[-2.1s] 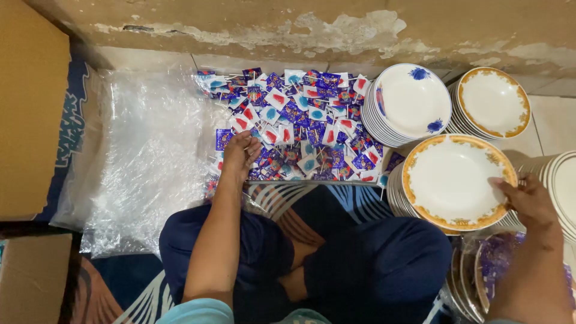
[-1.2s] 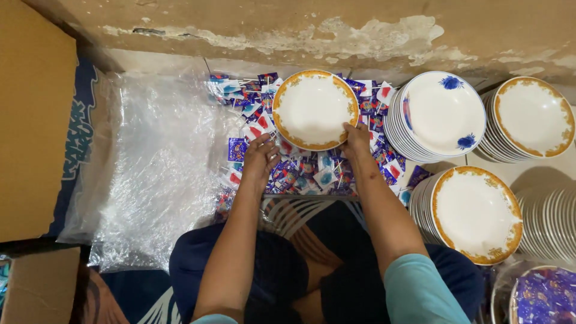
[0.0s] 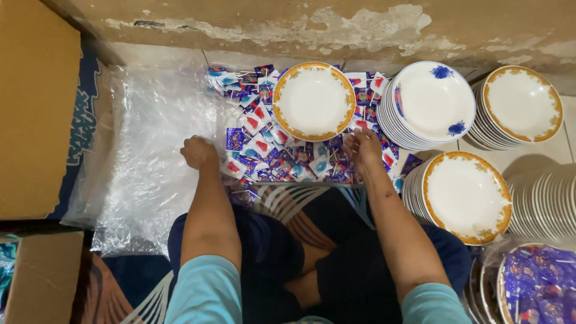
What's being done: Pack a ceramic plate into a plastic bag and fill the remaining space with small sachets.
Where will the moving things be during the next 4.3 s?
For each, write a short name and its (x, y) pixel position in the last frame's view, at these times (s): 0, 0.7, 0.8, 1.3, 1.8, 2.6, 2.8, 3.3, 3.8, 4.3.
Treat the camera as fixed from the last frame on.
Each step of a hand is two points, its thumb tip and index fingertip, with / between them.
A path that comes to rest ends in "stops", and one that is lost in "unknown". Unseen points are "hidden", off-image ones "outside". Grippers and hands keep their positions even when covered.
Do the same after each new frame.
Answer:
clear plastic bag: (160, 157) (275, 115) (303, 109) (317, 106) (314, 103) (317, 113) (319, 117) (322, 119) (320, 105) (321, 102)
left hand: (204, 147)/(200, 144) (257, 104)/(262, 97) (271, 107)/(276, 100) (292, 143)/(296, 142) (297, 147)/(294, 142) (278, 139)/(276, 137) (284, 135)/(282, 133) (272, 131)/(273, 134) (281, 132)/(276, 118) (268, 131)/(279, 122)
right hand: (356, 129)/(360, 128) (354, 137)/(353, 133) (360, 135)/(363, 124) (366, 137)/(379, 110) (342, 154)/(355, 134) (349, 145)/(348, 143) (363, 138)/(362, 128) (340, 135)/(350, 152) (346, 136)/(358, 137) (357, 132)/(361, 134)

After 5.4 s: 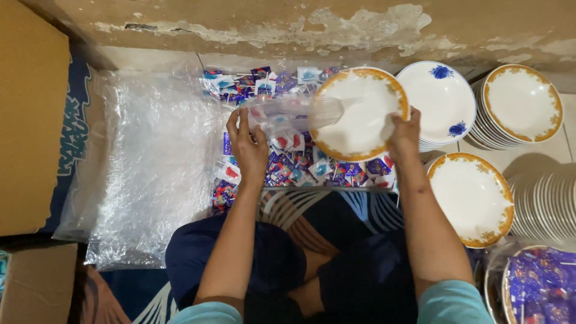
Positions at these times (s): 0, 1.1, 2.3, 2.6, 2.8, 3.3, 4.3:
white plate with gold rim: (359, 114) (340, 210) (344, 146) (342, 147) (339, 146) (327, 156) (322, 152)
clear plastic bag: (292, 101) (321, 114) (334, 108) (333, 106) (330, 105) (330, 112) (323, 111)
left hand: (256, 130)/(244, 110) (282, 139)/(273, 118) (311, 157)/(298, 123) (310, 150)/(298, 128) (307, 149)/(295, 133) (278, 134)/(276, 128) (283, 145)/(284, 140)
right hand: (394, 113)/(407, 107) (365, 164)/(371, 137) (388, 147)/(391, 142) (381, 153)/(381, 152) (373, 149)/(377, 147) (373, 154)/(377, 140) (351, 156)/(345, 159)

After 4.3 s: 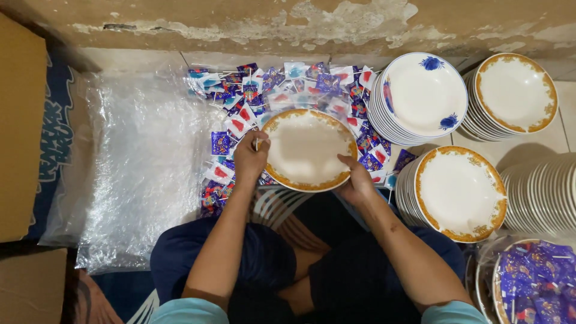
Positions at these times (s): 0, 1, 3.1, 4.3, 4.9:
white plate with gold rim: (308, 149) (317, 136) (298, 98) (293, 99) (291, 99)
clear plastic bag: (306, 108) (309, 109) (299, 109) (293, 105) (290, 103)
left hand: (267, 144)/(268, 138) (275, 144)/(275, 127) (284, 160)/(285, 149) (256, 122)/(254, 119) (266, 125)/(260, 117)
right hand: (337, 153)/(332, 155) (347, 145)/(353, 140) (304, 134)/(306, 135) (331, 121)/(332, 114) (323, 129)/(326, 121)

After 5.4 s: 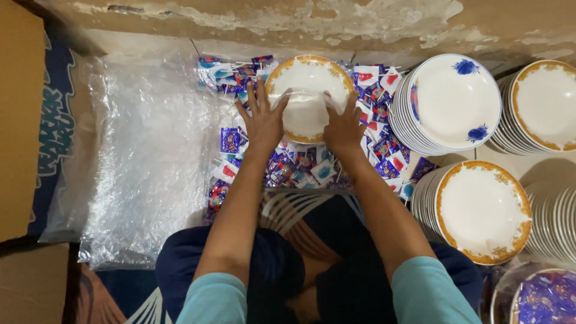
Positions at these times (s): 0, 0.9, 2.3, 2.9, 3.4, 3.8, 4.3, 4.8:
purple lollipop sachet: hidden hidden hidden (298, 123) (297, 91) stops
purple lollipop sachet: hidden (332, 193) (339, 204) (328, 149) (332, 130) stops
left hand: (275, 116)/(287, 98) (263, 154)/(266, 147) (263, 164)/(264, 156) (292, 129)/(293, 126) (265, 143)/(269, 138) (268, 150)/(272, 137) (263, 149)/(268, 150) (260, 159)/(261, 155)
right hand: (332, 128)/(326, 101) (345, 170)/(337, 161) (352, 179)/(350, 172) (320, 138)/(323, 131) (344, 153)/(340, 148) (337, 163)/(324, 150) (344, 158)/(341, 154) (344, 165)/(343, 162)

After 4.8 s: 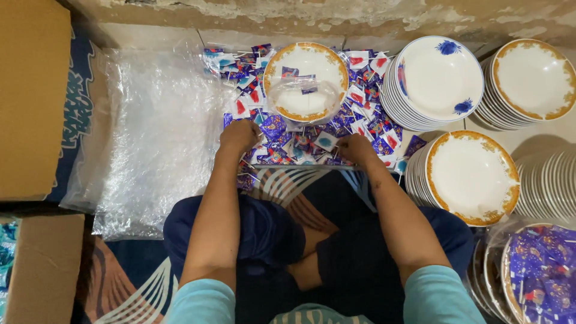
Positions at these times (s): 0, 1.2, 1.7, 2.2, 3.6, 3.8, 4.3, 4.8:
purple lollipop sachet: (273, 128) (299, 90) stops
purple lollipop sachet: (232, 122) (232, 122) (232, 122) (231, 116) (294, 62) stops
purple lollipop sachet: hidden hidden hidden hidden hidden hidden (280, 138) (291, 116)
left hand: (259, 139)/(260, 136) (275, 107)/(279, 103) (245, 134)/(250, 125) (244, 127)/(247, 127) (283, 111)/(287, 108) (265, 133)/(264, 133) (267, 144)/(260, 141) (280, 136)/(277, 131)
right hand: (339, 147)/(338, 145) (325, 110)/(321, 106) (344, 141)/(342, 139) (340, 146)/(336, 146) (315, 118)/(318, 117) (310, 139)/(313, 141) (319, 145)/(324, 147) (332, 137)/(337, 138)

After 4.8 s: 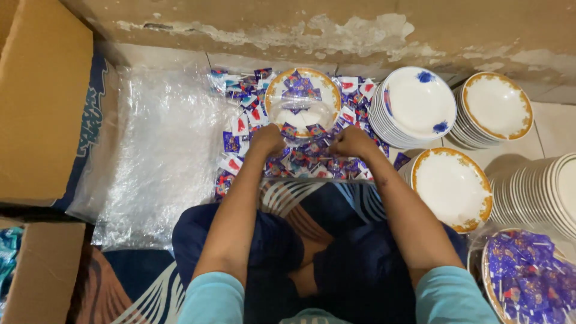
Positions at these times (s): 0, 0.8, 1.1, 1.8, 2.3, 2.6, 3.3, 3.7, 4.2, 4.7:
purple lollipop sachet: (316, 131) (304, 114) stops
purple lollipop sachet: hidden hidden hidden hidden hidden hidden (327, 159) (322, 140) (310, 123) (314, 122)
purple lollipop sachet: hidden hidden hidden hidden hidden hidden hidden hidden (289, 155) (296, 132)
left hand: (278, 148)/(276, 145) (261, 128)/(265, 123) (255, 114)/(259, 107) (273, 169)/(276, 156) (284, 152)/(282, 149) (286, 157)/(286, 152) (280, 149)/(282, 150) (281, 157)/(285, 152) (274, 155)/(279, 154) (277, 147)/(277, 149)
right hand: (328, 149)/(331, 151) (351, 108)/(359, 102) (396, 86)/(408, 78) (327, 169)/(327, 167) (324, 157)/(324, 154) (331, 153)/(331, 151) (337, 162)/(338, 162) (336, 143)/(335, 152) (319, 144)/(322, 145) (322, 137)/(324, 135)

